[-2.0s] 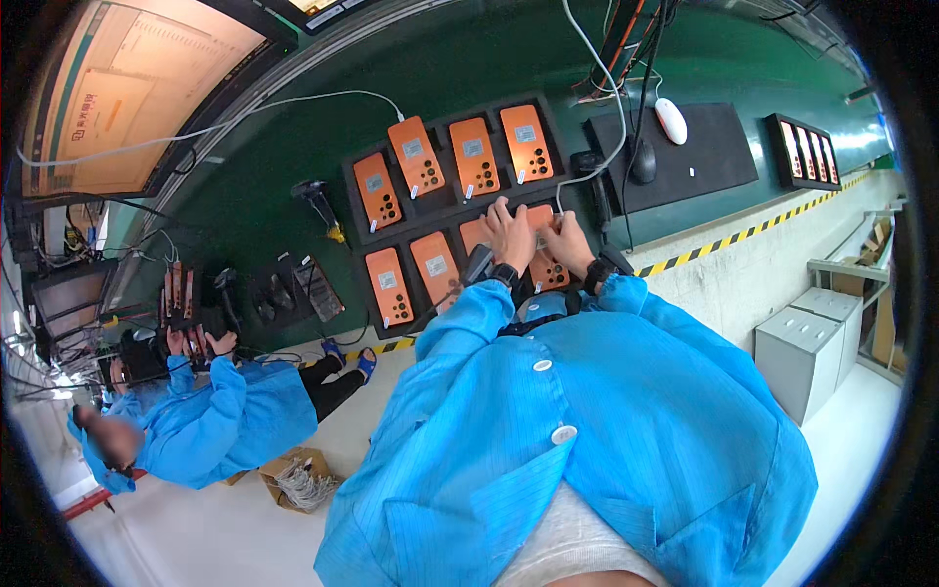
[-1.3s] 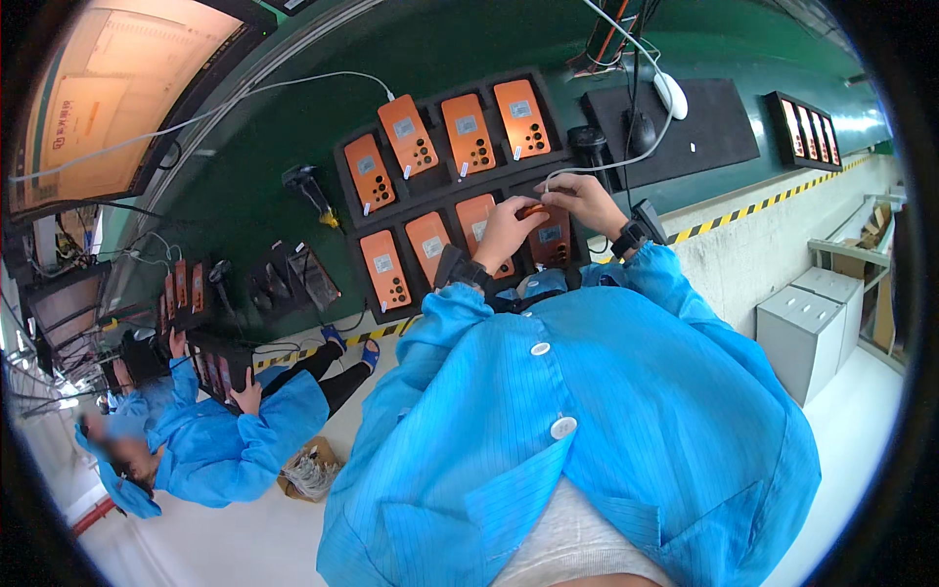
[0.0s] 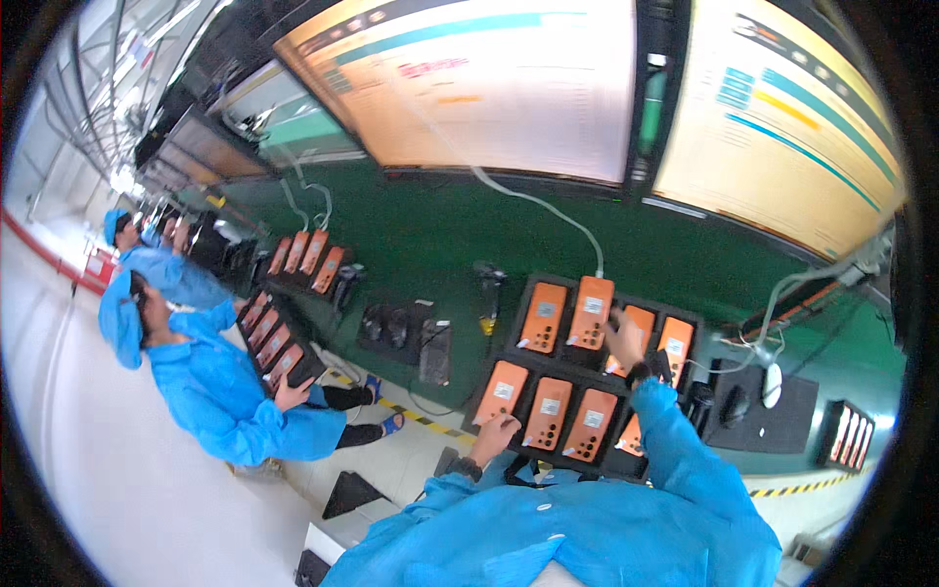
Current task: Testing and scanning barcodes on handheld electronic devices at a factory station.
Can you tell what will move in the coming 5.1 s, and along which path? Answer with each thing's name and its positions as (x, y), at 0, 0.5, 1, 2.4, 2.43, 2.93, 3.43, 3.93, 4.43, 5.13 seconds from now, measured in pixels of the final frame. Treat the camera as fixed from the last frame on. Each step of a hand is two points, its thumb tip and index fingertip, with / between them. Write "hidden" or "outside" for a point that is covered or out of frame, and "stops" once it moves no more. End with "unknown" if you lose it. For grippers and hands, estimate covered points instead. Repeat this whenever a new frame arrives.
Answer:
white USB cable: (506, 191) (537, 197) (460, 240) (454, 274) (455, 272) (458, 284) (460, 277) (462, 278) (448, 270) (464, 264)
black barcode scanner with yellow tape: (490, 291) (490, 291) (490, 291) (482, 285) (479, 285) (455, 382) (462, 382) (462, 387) (467, 332) (467, 329)
left hand: (516, 422)/(515, 420) (475, 406)/(477, 408) (459, 345)/(448, 333) (496, 300)/(472, 286) (492, 302)/(470, 290) (461, 400)/(460, 400) (472, 396)/(468, 402) (470, 394)/(469, 401) (475, 343)/(466, 334) (499, 368)/(497, 348)
right hand: (610, 326)/(615, 316) (604, 275)/(610, 282) (549, 357)/(564, 345) (507, 379)/(527, 358) (507, 378)/(527, 357) (516, 372)/(529, 359) (529, 365)/(532, 360) (511, 375)/(529, 359) (506, 382)/(516, 363) (515, 358)/(518, 357)

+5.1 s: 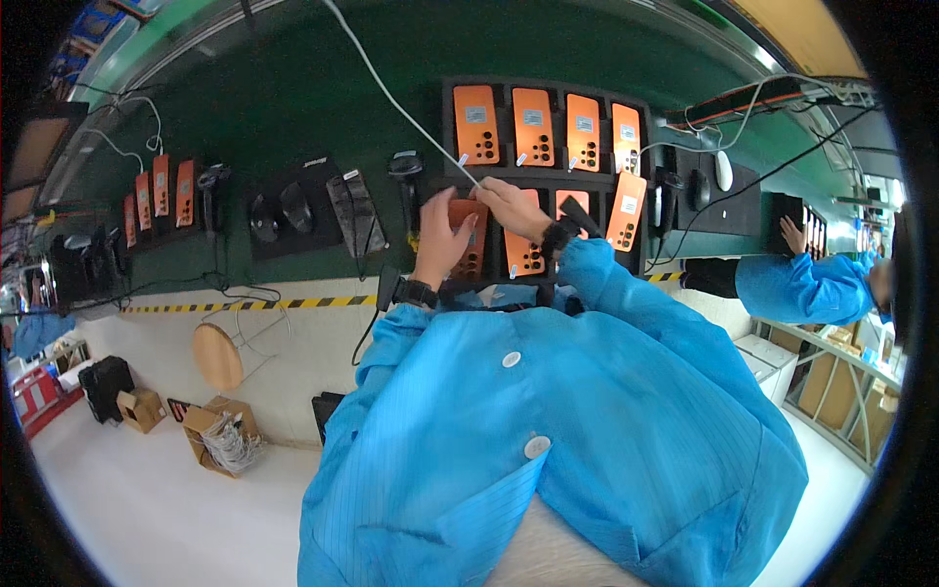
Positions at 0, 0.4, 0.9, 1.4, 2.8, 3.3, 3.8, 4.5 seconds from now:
orange smartphone: (627, 211) (627, 211) (627, 211) (627, 211) (644, 116) (630, 111) stops
orange smartphone: (468, 238) (468, 243) (465, 242) (459, 219) (485, 113) (467, 112) stops
orange smartphone: (572, 213) (572, 213) (572, 213) (572, 213) (600, 130) (580, 128) stops
black foam phone tray: (547, 235) (547, 235) (547, 235) (547, 235) (567, 137) (557, 130) stops
white USB cable: (390, 98) (426, 97) (411, 102) outside outside outside outside hidden
left hand: (468, 216)/(454, 192) (470, 230)/(463, 219) (470, 228)/(462, 217) (457, 208)/(436, 185) (451, 145)/(430, 137) (453, 157)/(434, 147) (340, 333)/(343, 320) (234, 402)/(236, 401)
right hand: (480, 197)/(480, 194) (479, 210)/(471, 202) (471, 215)/(467, 210) (617, 219)/(625, 208) (641, 159)/(658, 151) (611, 165)/(626, 146) (291, 379)/(291, 365) (184, 253)/(176, 233)

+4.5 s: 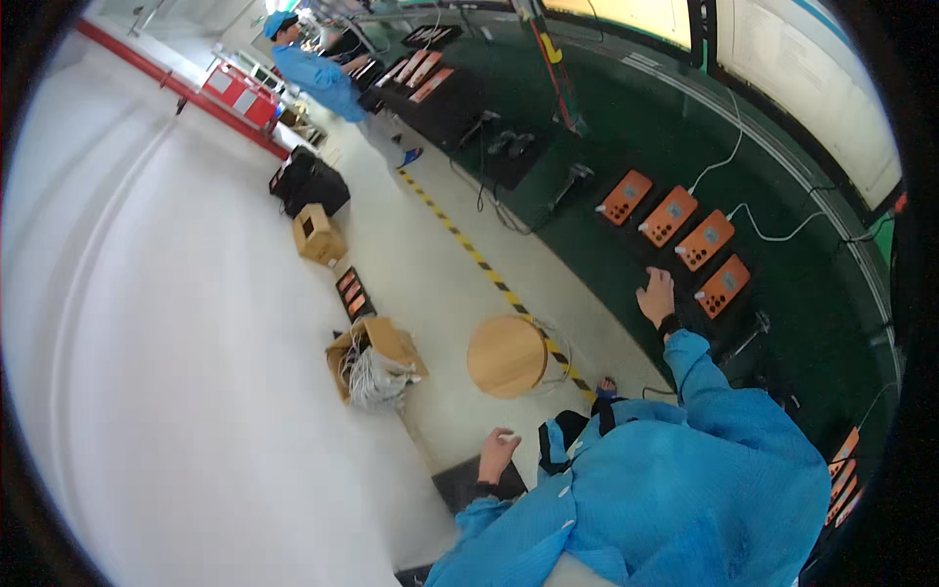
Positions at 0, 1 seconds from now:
left hand: (520, 436)/(515, 433) (522, 320)/(526, 317)
right hand: (639, 292)/(649, 268) (723, 249)/(731, 251)

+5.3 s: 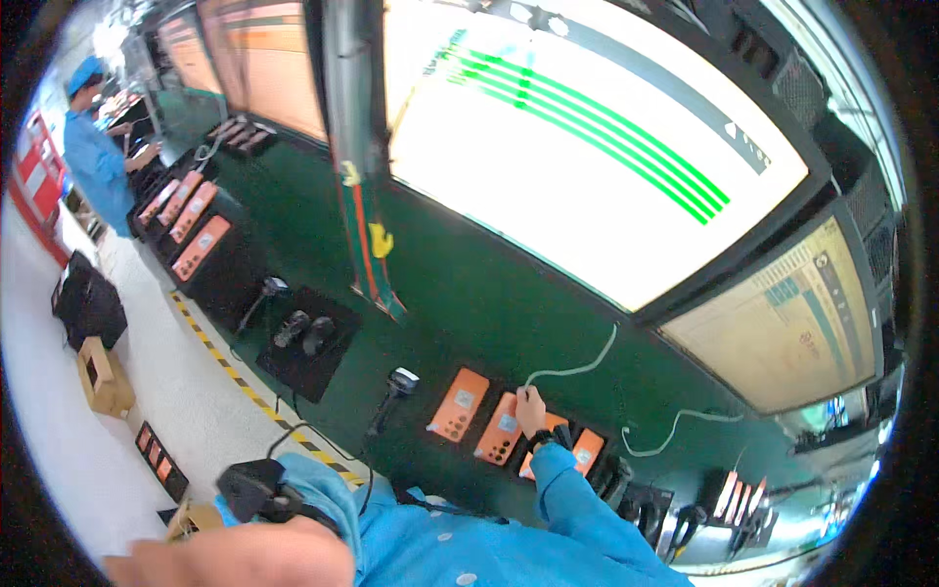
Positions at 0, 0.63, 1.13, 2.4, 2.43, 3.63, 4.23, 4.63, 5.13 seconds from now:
white USB cable: (584, 367) (550, 351) stops
right hand: (519, 388)/(521, 392) (531, 408)/(535, 407) (479, 511)/(480, 503) outside outside outside (697, 564)/(692, 564) (701, 545)/(698, 542) (732, 514)/(728, 513)

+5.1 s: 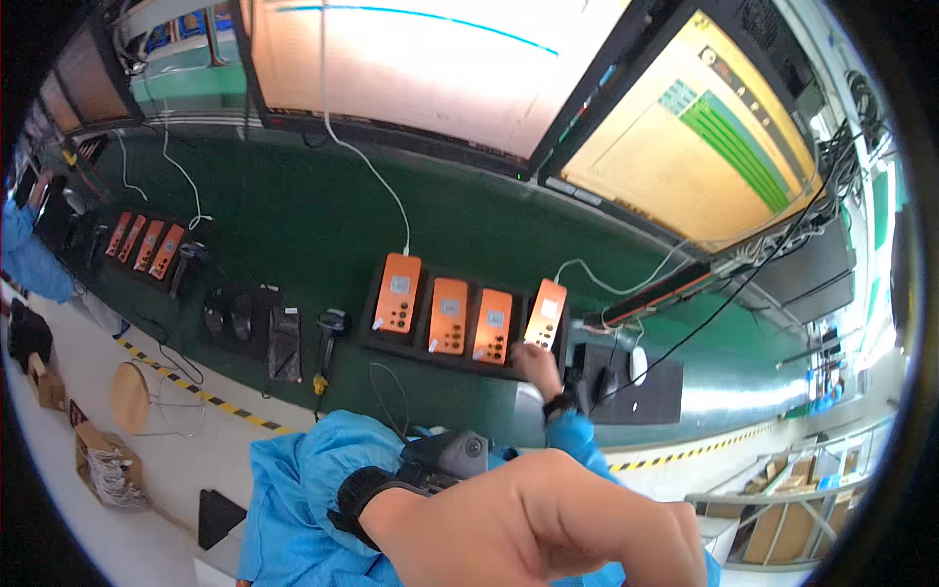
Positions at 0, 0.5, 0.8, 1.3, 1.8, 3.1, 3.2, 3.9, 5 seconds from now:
white USB cable: (624, 292) (629, 304) (629, 312) (634, 306) (665, 336) (634, 319) (633, 315) (621, 304) (639, 322)
black barcode scanner: (577, 390) (577, 390) (577, 390) (577, 390) (577, 390) (534, 363) (531, 360) (516, 350) (568, 361)
left hand: outside (676, 374)/(685, 288) (570, 270)/(567, 289) (501, 324)/(495, 286) (500, 325)/(495, 285) (498, 321)/(496, 281) (498, 322)/(496, 282) (495, 324)/(492, 283) (492, 327)/(491, 298)
right hand: (517, 352)/(515, 352) (557, 293)/(568, 292) (564, 294)/(562, 304) (552, 306)/(551, 312) (593, 323)/(585, 328) (533, 370)/(549, 366) (527, 366)/(545, 362) (503, 355)/(524, 353) (560, 362)/(578, 363)

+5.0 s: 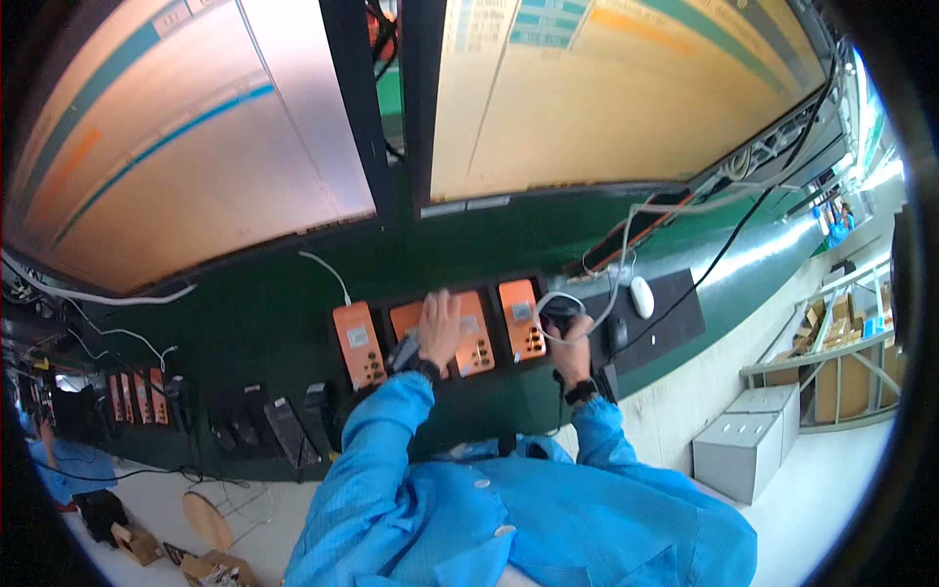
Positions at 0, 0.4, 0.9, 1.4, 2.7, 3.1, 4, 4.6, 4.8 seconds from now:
orange smartphone: (471, 333) (471, 333) (471, 333) (471, 333) (475, 342) (460, 317) (457, 304) stops
white USB cable: (308, 255) (308, 255) (308, 255) (308, 255) (308, 255) (308, 255) (267, 269) (237, 343) (220, 308)
white USB cable: (621, 264) (662, 254) (658, 273) (659, 305) (616, 276) (540, 256) stops
black barcode scanner with yellow tape: (318, 411) (318, 411) (318, 411) (318, 411) (318, 411) (318, 411) (327, 409) (393, 395) (399, 385)
black barcode scanner: (560, 324) (591, 318) (574, 334) (562, 334) stops
left hand: (469, 323)/(454, 294) (469, 312)/(457, 293) (466, 307)/(456, 295) (465, 301)/(454, 292) (455, 342)/(438, 321) (358, 390)/(351, 387) (342, 415)/(327, 412) (407, 407)/(401, 408) (415, 397)/(408, 402)
right hand: (554, 329)/(572, 321) (587, 318)/(605, 316) (568, 339)/(587, 335) (562, 337)/(564, 332) (487, 315)/(478, 302) (443, 284)/(438, 268) (363, 296)/(369, 299) (430, 325)/(437, 303) (429, 323)/(432, 296)

